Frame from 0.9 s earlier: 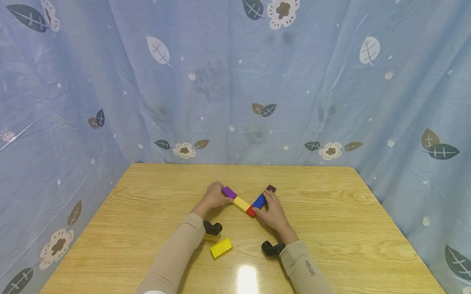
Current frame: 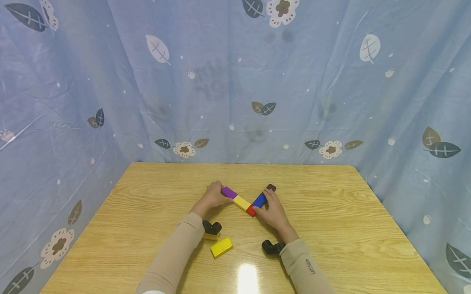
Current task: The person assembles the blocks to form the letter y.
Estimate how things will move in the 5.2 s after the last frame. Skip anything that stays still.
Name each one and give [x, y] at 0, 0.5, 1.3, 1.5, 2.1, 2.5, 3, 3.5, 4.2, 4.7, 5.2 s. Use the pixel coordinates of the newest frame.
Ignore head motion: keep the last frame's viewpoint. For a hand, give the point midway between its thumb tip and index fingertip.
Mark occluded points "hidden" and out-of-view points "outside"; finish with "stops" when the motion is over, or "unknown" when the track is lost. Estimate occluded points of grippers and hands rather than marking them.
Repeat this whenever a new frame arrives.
bright yellow block: [221, 247] [221, 247] [221, 247] [221, 247] [221, 247] [221, 247] [221, 247] [222, 247] [224, 242] [229, 235] [234, 233]
left hand: [229, 197] [228, 197] [219, 199] [222, 205] [229, 228] [229, 240] [227, 247] [226, 250] [228, 244] [234, 237] [239, 234]

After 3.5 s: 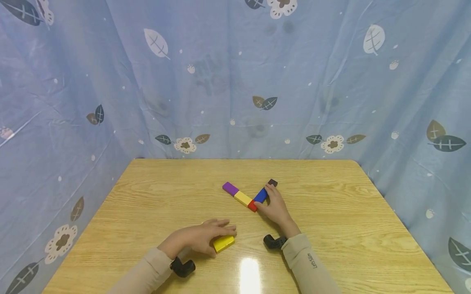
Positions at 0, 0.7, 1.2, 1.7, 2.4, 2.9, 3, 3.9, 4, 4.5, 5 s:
bright yellow block: [224, 243] [226, 238] [231, 231] [236, 228] [242, 222] [244, 220] [244, 220] [246, 218] stops
left hand: [228, 245] [230, 240] [236, 233] [241, 229] [246, 224] [249, 222] [249, 222] [248, 220] stops

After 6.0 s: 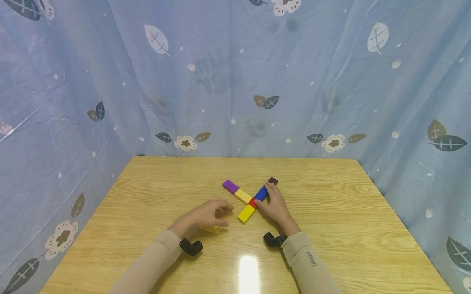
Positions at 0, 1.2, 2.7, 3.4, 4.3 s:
pale orange block: [214, 229] [212, 227] [225, 221] [233, 222] [235, 223]
left hand: [232, 218] [217, 229] [231, 221] [238, 224] [239, 225]

